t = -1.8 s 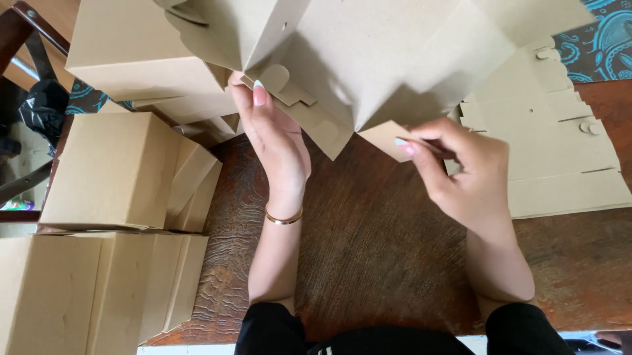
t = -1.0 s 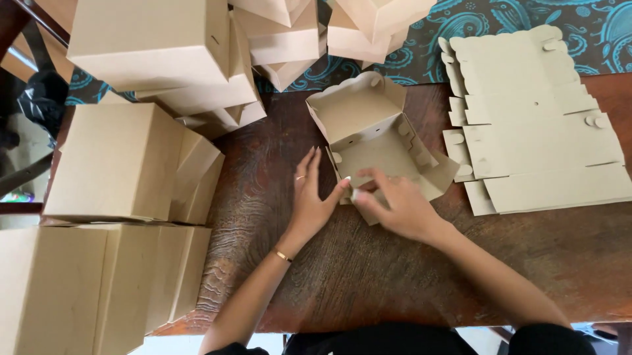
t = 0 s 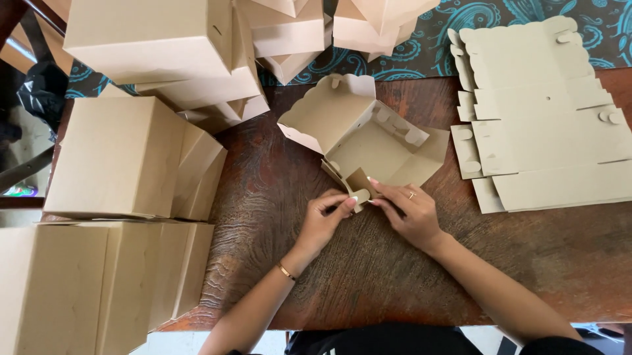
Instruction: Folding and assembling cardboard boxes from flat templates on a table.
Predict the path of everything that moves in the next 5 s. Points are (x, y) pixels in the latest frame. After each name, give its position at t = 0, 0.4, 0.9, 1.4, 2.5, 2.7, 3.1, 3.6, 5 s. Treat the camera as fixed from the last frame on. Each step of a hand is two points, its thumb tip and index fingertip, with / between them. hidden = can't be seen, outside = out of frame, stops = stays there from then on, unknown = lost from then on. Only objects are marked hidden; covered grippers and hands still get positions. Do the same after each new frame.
small brown cardboard box with scalloped lid: (360, 141) (359, 138) (357, 132) (356, 143) (375, 143) (365, 145) (365, 147) (370, 153) (372, 153)
left hand: (353, 199)/(355, 197) (351, 198)/(353, 196) (353, 197)/(356, 196) (360, 202)/(352, 203) (363, 211)/(362, 206) (368, 216)/(365, 212) (368, 216)/(366, 213) (362, 210)/(366, 211) (366, 213)/(334, 181)
right hand: (372, 199)/(372, 187) (368, 202)/(368, 191) (371, 205)/(367, 187) (370, 210)/(363, 189) (363, 230)/(367, 194) (357, 238)/(360, 200) (359, 236)/(363, 200) (366, 228)/(364, 199) (380, 222)/(370, 194)

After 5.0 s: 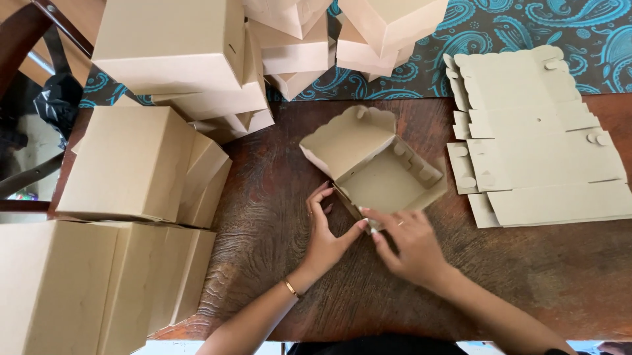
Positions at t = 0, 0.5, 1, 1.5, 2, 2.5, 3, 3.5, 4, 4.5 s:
small brown cardboard box with scalloped lid: (371, 166) (358, 170) (357, 170) (358, 162) stops
left hand: (364, 224)/(334, 192) (374, 244)/(376, 230) (379, 248)/(378, 242) (367, 235)/(371, 233) (355, 224)/(355, 222) (358, 222)/(361, 207) (363, 226)/(363, 215) (366, 229)/(368, 220) (363, 226)/(367, 213) (365, 229)/(368, 214)
right hand: (378, 232)/(368, 205) (399, 197)/(395, 178) (373, 230)/(383, 206) (393, 202)/(393, 175) (377, 215)/(395, 199) (374, 216)/(372, 222) (378, 217)/(372, 223) (372, 224)/(374, 227) (375, 217)/(370, 220) (372, 219)/(372, 220)

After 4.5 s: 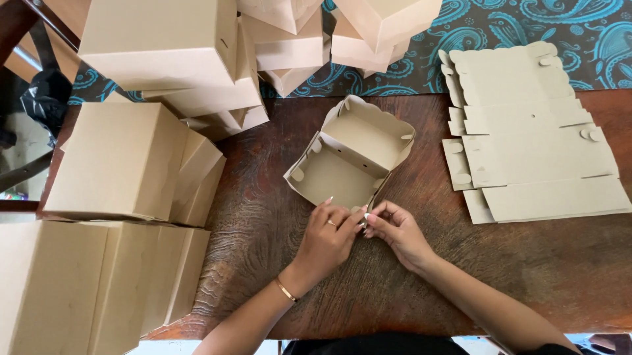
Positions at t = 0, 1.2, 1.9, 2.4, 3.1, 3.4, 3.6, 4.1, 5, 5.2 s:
small brown cardboard box with scalloped lid: (351, 158) (346, 183) (364, 189) (368, 195) (372, 195) (372, 198) (368, 180) (376, 180) (374, 193) (374, 202)
left hand: (361, 226)/(364, 210) (392, 302)/(400, 281) (328, 196)/(311, 166) (314, 201)/(306, 167) (317, 211)/(328, 172) (331, 215)/(334, 180) (333, 204)/(316, 170) (314, 194)/(315, 160) (317, 198)/(319, 169) (326, 207)/(316, 165)
right hand: (368, 216)/(368, 216) (387, 200)/(389, 164) (401, 191)/(400, 174) (413, 188)/(412, 168) (432, 176)/(408, 162) (407, 192)/(404, 164) (419, 174)/(407, 159) (429, 187)/(424, 138) (419, 193)/(418, 152) (418, 184)/(408, 158)

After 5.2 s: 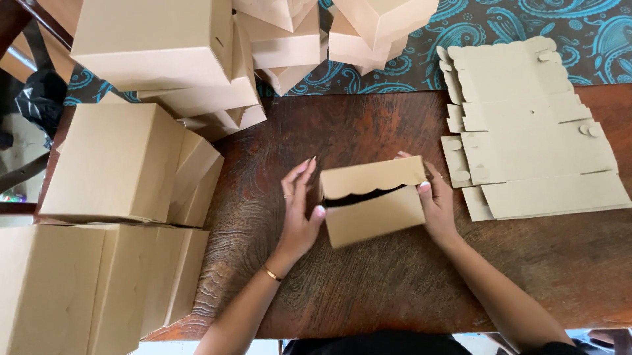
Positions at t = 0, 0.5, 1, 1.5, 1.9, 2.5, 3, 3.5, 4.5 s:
small brown cardboard box with scalloped lid: (373, 200) (357, 195) (349, 195) (348, 194) (348, 195) (351, 195) (354, 199) (357, 195) (358, 214)
left hand: (324, 205)/(314, 164) (307, 193)/(313, 176) (295, 194)/(306, 182) (291, 195)/(306, 182) (294, 198)/(308, 187) (313, 206)/(296, 173) (314, 221)/(294, 171) (320, 213)/(313, 183) (320, 223)/(316, 183)
right hand: (417, 182)/(407, 155) (412, 195)/(404, 163) (384, 224)/(405, 176) (386, 220)/(393, 182) (392, 208)/(389, 179) (400, 192)/(389, 171) (400, 194)/(388, 170) (399, 192)/(391, 168) (406, 203)/(394, 157)

